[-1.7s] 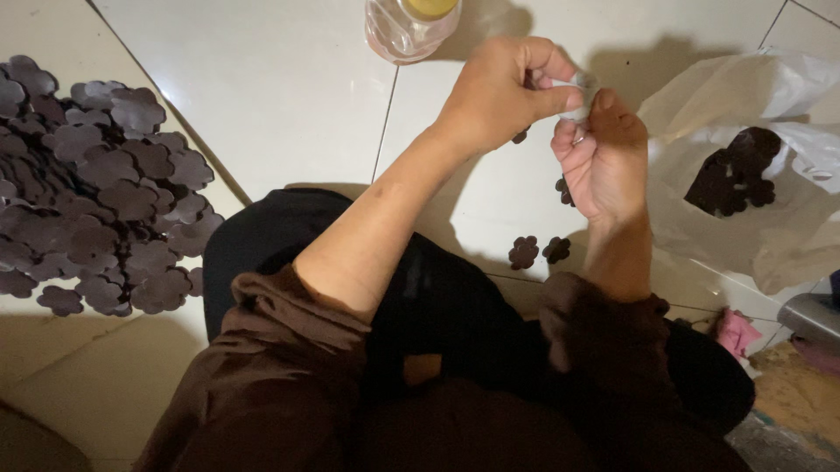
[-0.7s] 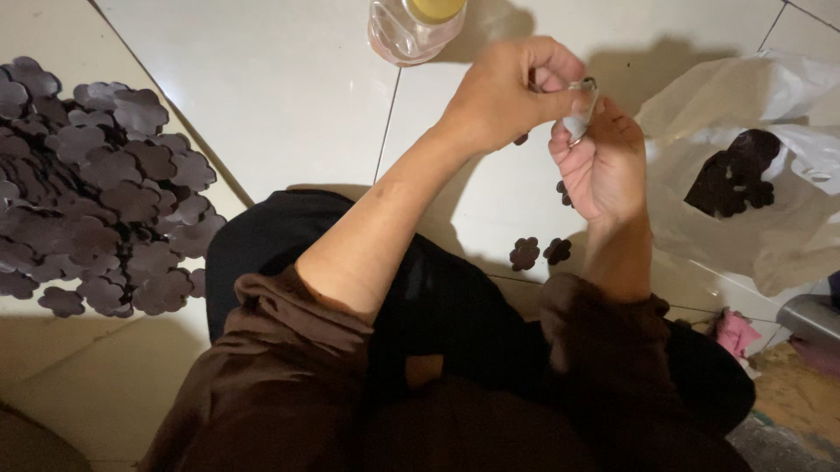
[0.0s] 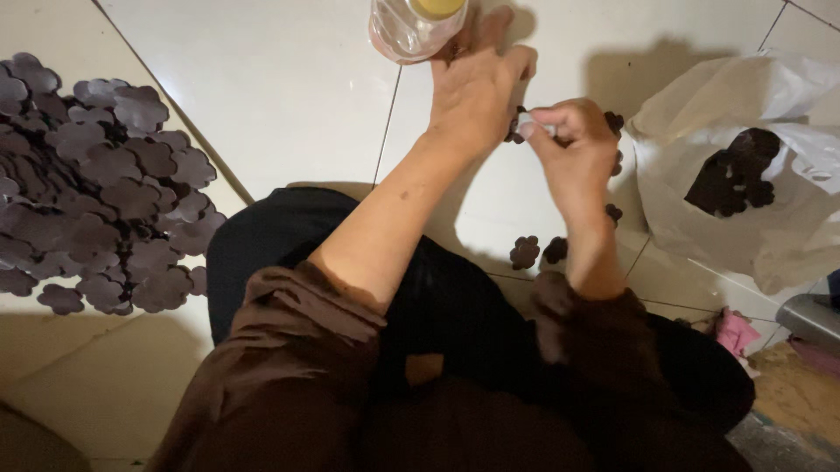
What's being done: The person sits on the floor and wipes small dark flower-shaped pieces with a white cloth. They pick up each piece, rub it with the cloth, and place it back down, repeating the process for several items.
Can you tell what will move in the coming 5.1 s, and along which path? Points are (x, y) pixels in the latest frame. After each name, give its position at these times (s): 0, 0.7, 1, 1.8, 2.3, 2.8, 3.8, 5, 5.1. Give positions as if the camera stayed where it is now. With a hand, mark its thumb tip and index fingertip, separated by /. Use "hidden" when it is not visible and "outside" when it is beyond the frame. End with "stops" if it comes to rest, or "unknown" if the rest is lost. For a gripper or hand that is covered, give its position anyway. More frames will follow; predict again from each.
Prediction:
small white cloth: (533, 125) (518, 158) (532, 143) (508, 164) (530, 148) (537, 144) (538, 139) (541, 128) (543, 130)
left hand: (513, 93)/(525, 68) (504, 107)/(517, 78) (505, 108)/(516, 80) (509, 96)/(521, 78) (511, 105)/(510, 102) (506, 108)/(513, 103) (507, 122)/(515, 72) (506, 111)/(516, 73) (506, 112)/(516, 74)
right hand: (523, 125)/(537, 118) (502, 155)/(514, 154) (519, 140)/(525, 139) (494, 162)/(501, 160) (527, 152)/(531, 152) (532, 140)/(538, 137) (518, 131)/(520, 130) (524, 118)/(531, 116) (524, 118)/(532, 117)

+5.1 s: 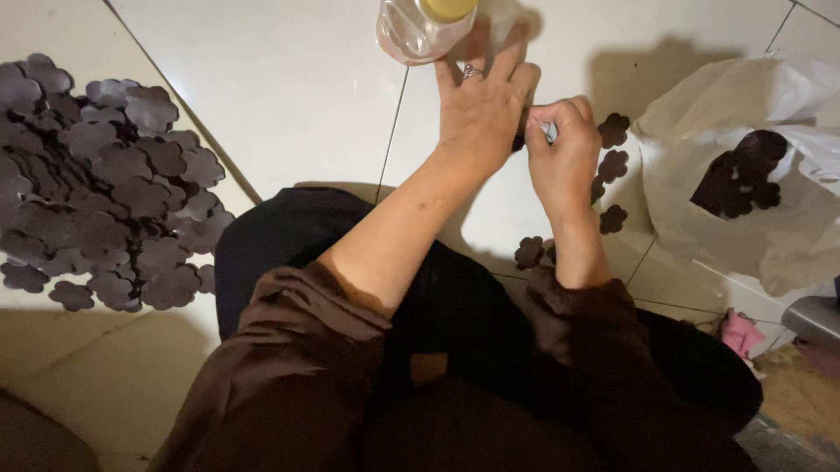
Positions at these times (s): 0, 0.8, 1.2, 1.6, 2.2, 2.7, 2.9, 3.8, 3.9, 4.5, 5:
small white cloth: (549, 131) (542, 150) (572, 122) (543, 136) (517, 157) (518, 156) (544, 144) (563, 130) (567, 128) (535, 122) (537, 117)
left hand: (511, 113)/(522, 75) (527, 109)/(535, 105) (518, 108)/(526, 110) (517, 107)/(523, 98) (515, 94)/(520, 96) (512, 103)/(518, 105) (510, 108)/(520, 105) (510, 120)/(512, 110) (526, 117)/(532, 101) (516, 116)/(521, 105) (517, 116)/(517, 98)
right hand: (530, 119)/(538, 118) (531, 137)/(538, 146) (584, 112)/(586, 115) (527, 130)/(533, 125) (510, 151)/(518, 152) (509, 154)/(516, 154) (540, 142)/(544, 141) (563, 127)/(567, 123) (566, 124)/(570, 120) (536, 122)/(539, 109) (536, 118)/(539, 126)

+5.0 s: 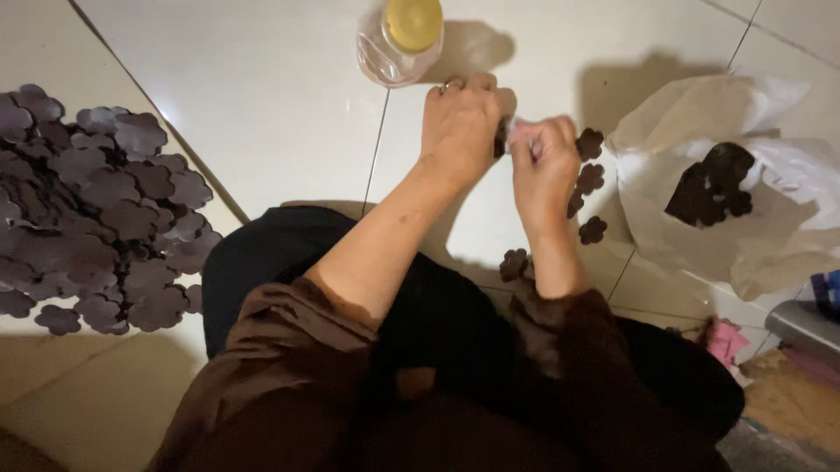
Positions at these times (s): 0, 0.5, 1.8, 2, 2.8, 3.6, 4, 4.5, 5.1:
small white cloth: (516, 134) (513, 170) (525, 159) (531, 155) (473, 6) outside outside (623, 1) outside
plastic bottle with yellow cap: (399, 41) (399, 41) (399, 41) (399, 41) (399, 41) (414, 33) outside (676, 57) (699, 41)
left hand: (497, 133)/(496, 116) (496, 140)/(494, 117) (503, 124)/(506, 117) (502, 123)/(506, 116) (521, 120)/(516, 104) (454, 47)/(504, 16) (506, 125)/(515, 120) stops
right hand: (515, 135)/(518, 142) (503, 158)/(512, 164) (517, 155)/(521, 152) (532, 150)/(537, 148) (490, 33)/(495, 5) (373, 52)/outside outside (597, 56)/(589, 26) (621, 39)/(591, 31)

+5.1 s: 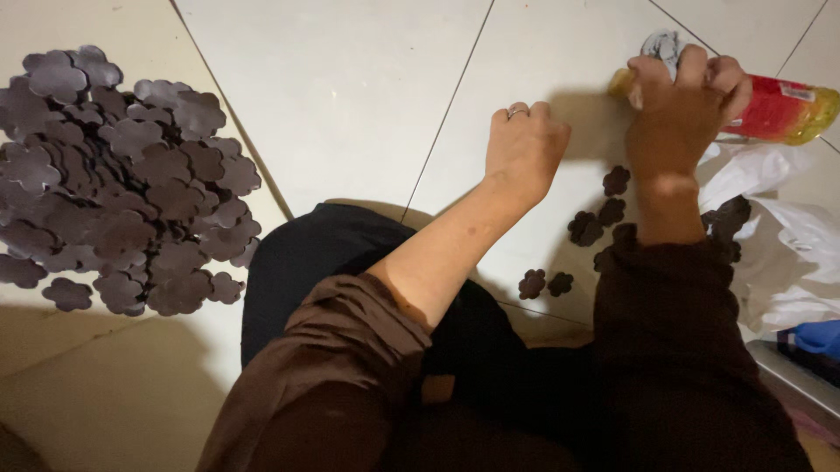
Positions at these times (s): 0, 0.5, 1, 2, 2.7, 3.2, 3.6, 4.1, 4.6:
small white cloth: (661, 51) (745, 16) (683, 48) (595, 92) (561, 169) (553, 167) (551, 167) (557, 158) (550, 166)
plastic bottle with yellow cap: (735, 105) (734, 56) (699, 14) (691, 46) stops
left hand: (539, 151)/(548, 148) (536, 152)/(544, 150) (537, 152)/(545, 148) (538, 161)/(542, 146) (535, 149)/(544, 102) (513, 116)/(541, 49) (513, 117)/(542, 53) (511, 130)/(538, 63) (510, 127)/(541, 55)
right hand: (657, 89)/(632, 77) (732, 24)/outside outside (588, 104)/(592, 99) (551, 170)/(557, 169) (549, 170)/(552, 173) (546, 166)/(549, 171) (545, 161)/(553, 169) (541, 165)/(544, 172)

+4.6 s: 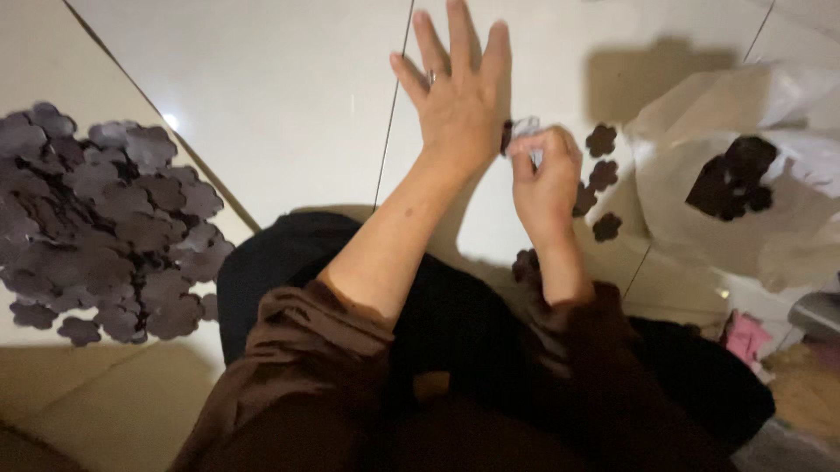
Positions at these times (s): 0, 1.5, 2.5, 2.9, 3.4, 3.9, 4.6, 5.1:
small white cloth: (528, 136) (529, 138) (530, 136) (531, 136) (532, 128) (527, 111) (529, 111) (598, 102)
left hand: (481, 102)/(495, 19) (484, 114)/(497, 25) (479, 98)/(497, 20) (477, 100)/(496, 23) (484, 103)/(496, 25) (486, 110)/(496, 26) (486, 112)/(497, 32) (517, 98)/(525, 98)
right hand: (519, 137)/(522, 143) (525, 137)/(530, 141) (523, 139)/(529, 144) (527, 138)/(531, 145) (537, 126)/(541, 129) (523, 116)/(531, 120) (523, 120)/(530, 124) (629, 92)/(628, 93)

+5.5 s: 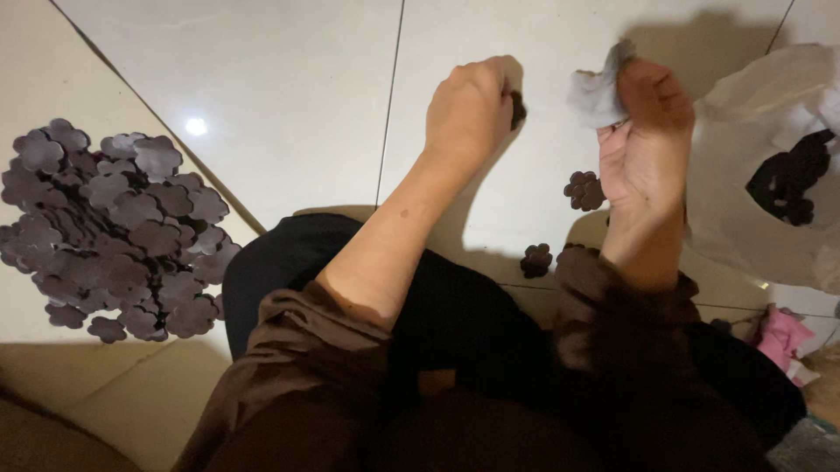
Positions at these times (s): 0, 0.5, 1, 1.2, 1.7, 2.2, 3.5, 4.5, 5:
small white cloth: (598, 92) (536, 115) (542, 115) (544, 110) (532, 128) (546, 138) (543, 115) stops
left hand: (498, 95)/(501, 89) (506, 97)/(507, 91) (511, 103)/(512, 98) (511, 103)/(511, 99) (507, 104)/(509, 98) (509, 92)/(509, 86) (518, 108)/(518, 94) (509, 108)/(509, 101) (514, 110)/(506, 102)
right hand: (622, 76)/(616, 73) (526, 117)/(538, 119) (534, 113)/(540, 120) (531, 111)/(540, 120) (522, 130)/(530, 136) (545, 137)/(546, 141) (533, 122)/(542, 126) (528, 124)/(533, 127) (536, 118)/(541, 119)

